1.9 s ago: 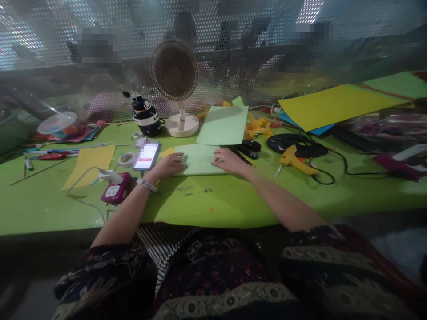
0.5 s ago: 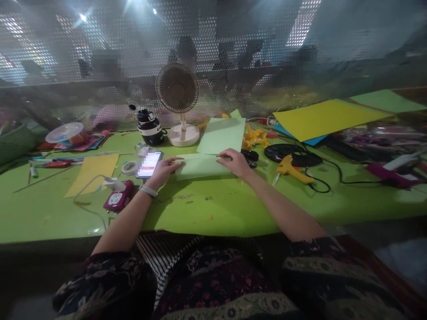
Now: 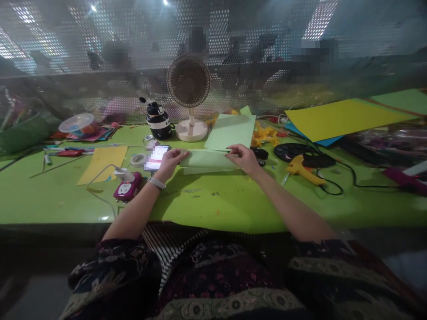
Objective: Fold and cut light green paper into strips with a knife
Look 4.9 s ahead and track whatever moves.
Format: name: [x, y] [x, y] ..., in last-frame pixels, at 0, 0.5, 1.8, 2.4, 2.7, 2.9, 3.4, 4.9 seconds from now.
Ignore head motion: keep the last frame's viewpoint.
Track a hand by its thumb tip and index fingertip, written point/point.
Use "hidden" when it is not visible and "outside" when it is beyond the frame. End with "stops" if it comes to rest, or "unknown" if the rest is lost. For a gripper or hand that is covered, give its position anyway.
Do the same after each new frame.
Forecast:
left hand: [190, 154]/[186, 153] [187, 151]/[182, 151] [189, 152]/[183, 153] [189, 151]/[184, 153] [192, 161]/[185, 163] [188, 166]/[183, 168] [186, 167]/[184, 169] [204, 165]/[199, 164]
right hand: [224, 156]/[227, 151] [225, 153]/[229, 150] [227, 149]/[234, 154] [227, 149]/[234, 154] [222, 158]/[232, 162] [223, 163]/[228, 166] [224, 166]/[226, 165] [211, 167]/[211, 167]

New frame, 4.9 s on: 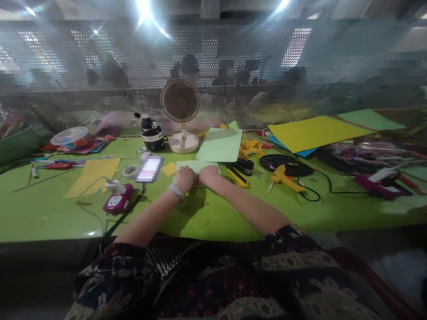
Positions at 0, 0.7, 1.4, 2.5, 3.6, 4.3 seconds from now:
left hand: [195, 175]/[191, 175] [195, 175]/[190, 175] [184, 179]/[183, 178] [175, 180]/[176, 173] [204, 191]/[197, 187] [201, 190]/[197, 187]
right hand: [202, 178]/[202, 177] [202, 177]/[203, 175] [215, 177]/[212, 175] [219, 177]/[215, 175] [212, 176]/[210, 176] [203, 192]/[206, 188]

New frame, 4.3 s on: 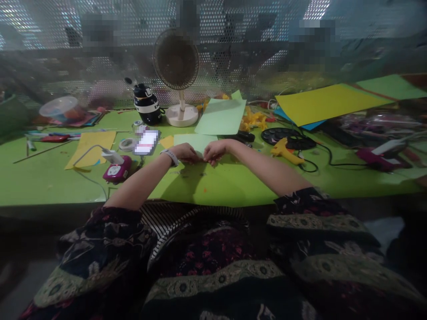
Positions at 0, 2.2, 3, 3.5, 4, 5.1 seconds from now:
right hand: [203, 165]/[205, 161] [222, 161]/[227, 160] [228, 145]/[228, 143] [234, 150]/[234, 149] [244, 153]/[243, 151] [242, 158]/[239, 155]

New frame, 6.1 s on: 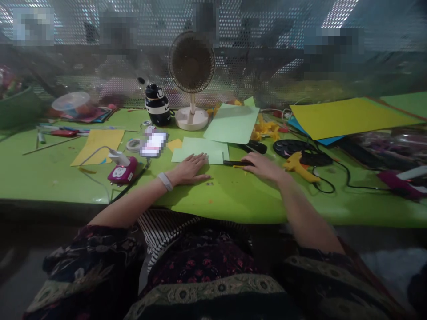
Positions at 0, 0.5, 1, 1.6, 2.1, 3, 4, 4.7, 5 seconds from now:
yellow and black utility knife: [241, 164] [240, 164] [237, 165] [240, 166] [238, 164] [241, 162] [235, 163] [228, 164] [229, 164]
left hand: [211, 178]/[210, 158] [213, 180]/[214, 160] [212, 179]/[215, 160] [211, 179]/[213, 160] [215, 176]/[216, 158] [207, 171]/[209, 156] [207, 171]/[209, 156] [207, 172]/[210, 157] [195, 154]/[195, 149]
right hand: [242, 167]/[238, 165] [237, 168]/[236, 166] [237, 167]/[234, 165] [241, 169]/[234, 166] [241, 166]/[234, 163] [243, 164]/[236, 160] [237, 165]/[231, 162] [231, 166]/[224, 162] [232, 166]/[225, 162]

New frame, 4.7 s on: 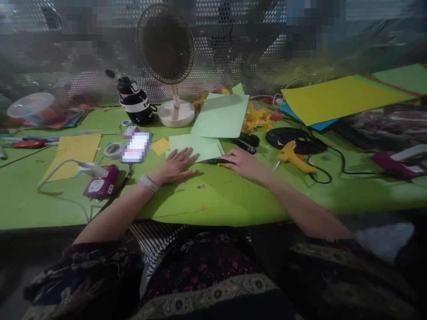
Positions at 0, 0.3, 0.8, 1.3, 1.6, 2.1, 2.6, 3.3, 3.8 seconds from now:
yellow and black utility knife: [220, 161] [220, 161] [210, 161] [208, 163] [208, 166] [205, 165] [199, 166] [205, 165] [187, 167]
left hand: [198, 172]/[200, 154] [183, 154]/[183, 148] [179, 157]/[178, 156] stops
right hand: [223, 163]/[216, 159] [224, 163]/[217, 159] [216, 163]/[210, 158] [215, 165]/[208, 160] [215, 166]/[208, 162] [212, 166]/[205, 162] [207, 166]/[200, 163] [212, 166]/[206, 162] [198, 168]/[192, 163]

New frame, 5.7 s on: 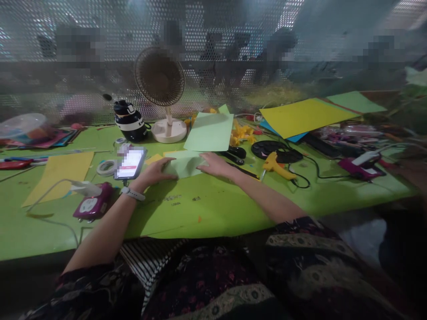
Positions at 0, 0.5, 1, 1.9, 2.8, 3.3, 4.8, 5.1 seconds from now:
light green paper sheet: [186, 165] [187, 162] [172, 162] [155, 154] [179, 165] [163, 166] stops
light green paper sheet: [188, 154] [188, 154] [188, 154] [194, 149] [185, 142] [182, 163] [194, 175] [189, 172]
left hand: [176, 178]/[176, 161] [169, 160]/[161, 142] [175, 160]/[168, 159] [150, 147]/[143, 147] [174, 158]/[171, 159] [172, 173]/[166, 152] [183, 179]/[184, 168] [201, 203]/[200, 177]
right hand: [197, 168]/[197, 157] [200, 157]/[204, 161] unknown

